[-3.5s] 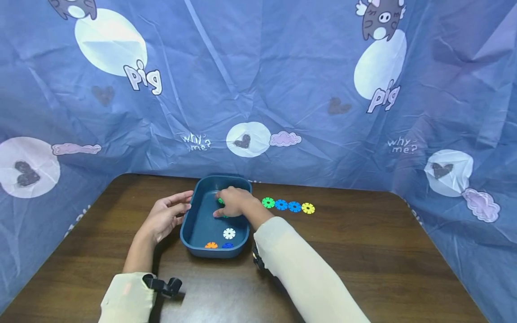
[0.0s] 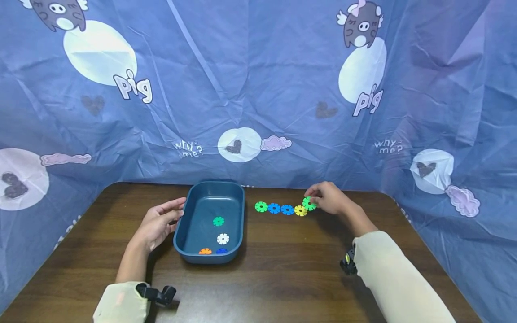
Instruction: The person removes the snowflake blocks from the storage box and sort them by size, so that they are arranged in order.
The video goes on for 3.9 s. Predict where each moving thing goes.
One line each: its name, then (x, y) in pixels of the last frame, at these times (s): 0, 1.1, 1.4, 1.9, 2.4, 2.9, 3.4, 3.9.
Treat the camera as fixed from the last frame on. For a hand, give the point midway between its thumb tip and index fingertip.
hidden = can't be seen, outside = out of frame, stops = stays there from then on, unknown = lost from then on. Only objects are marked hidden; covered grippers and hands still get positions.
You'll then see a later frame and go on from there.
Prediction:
large light green snowflake block: (309, 204) (315, 211) stops
right hand: (303, 197) (312, 205) (312, 206) (312, 205) (291, 191) (252, 198) (222, 217) (219, 234)

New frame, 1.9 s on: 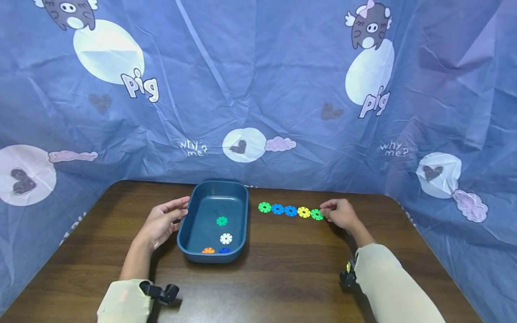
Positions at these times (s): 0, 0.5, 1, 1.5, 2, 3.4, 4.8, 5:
white snowflake block: (226, 239) (226, 239) (226, 239) (226, 239) (226, 239) (218, 229) (305, 202) (318, 205)
right hand: (315, 207) (294, 192) (256, 198) (226, 217) (222, 234) (216, 226) (300, 198) (313, 201)

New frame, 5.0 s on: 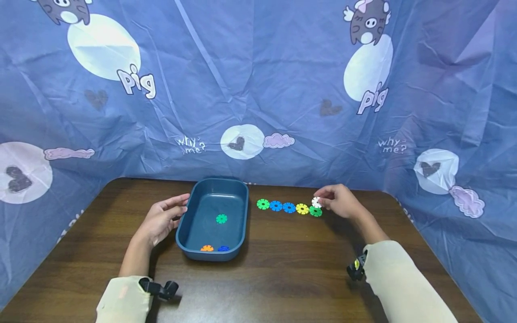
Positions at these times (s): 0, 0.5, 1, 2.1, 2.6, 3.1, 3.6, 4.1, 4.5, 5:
white snowflake block: (317, 202) (330, 212) stops
small dark green snowflake block: (221, 219) (221, 219) (221, 219) (221, 219) (221, 219) (221, 218) (221, 221) (219, 226) (224, 217) (263, 202)
right hand: (311, 198) (325, 207) (323, 208) (248, 191) (222, 203) (218, 216) (219, 220) (218, 225) (220, 214) (257, 198)

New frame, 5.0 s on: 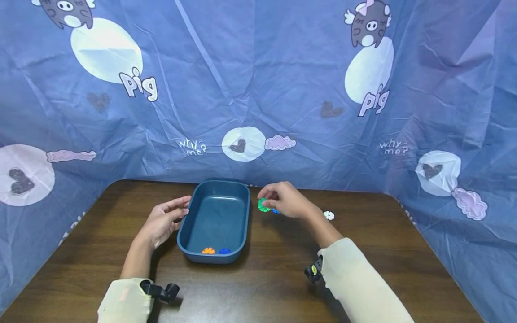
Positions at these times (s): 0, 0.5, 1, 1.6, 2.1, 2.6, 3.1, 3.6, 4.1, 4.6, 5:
small dark green snowflake block: (264, 205) (314, 202) (341, 213) stops
orange snowflake block: (208, 251) (208, 251) (208, 251) (208, 251) (208, 251) (208, 251) (208, 251) (208, 251) (207, 251) (206, 244) (209, 240)
right hand: (258, 200) (308, 196) (335, 207) (335, 211) (324, 196) (269, 193) (231, 213) (215, 233) (205, 244) (205, 238) (208, 237)

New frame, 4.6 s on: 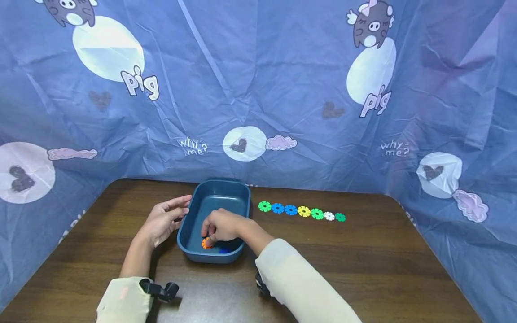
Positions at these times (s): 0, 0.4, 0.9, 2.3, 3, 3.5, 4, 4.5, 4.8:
orange snowflake block: (206, 243) (209, 239) (219, 224) (344, 212) (354, 218) stops
right hand: (205, 237) (208, 237) (216, 220) (336, 206) (348, 214) (347, 214) (339, 202) (294, 193) (265, 198)

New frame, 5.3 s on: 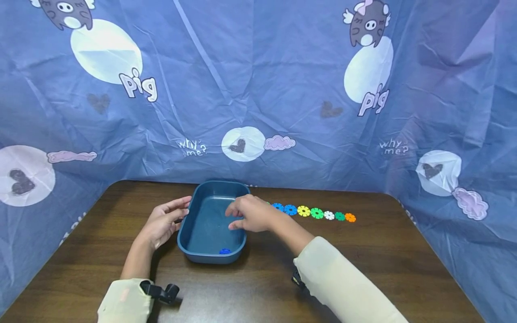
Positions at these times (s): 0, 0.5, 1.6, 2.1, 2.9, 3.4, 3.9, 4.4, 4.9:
small dark blue snowflake block: (225, 251) (225, 251) (218, 238) (216, 238) (221, 227) (277, 207) (333, 208) (360, 215) (361, 217)
right hand: (227, 219) (222, 242) (216, 237) (215, 236) (218, 223) (272, 202) (327, 203) (352, 207) (353, 210)

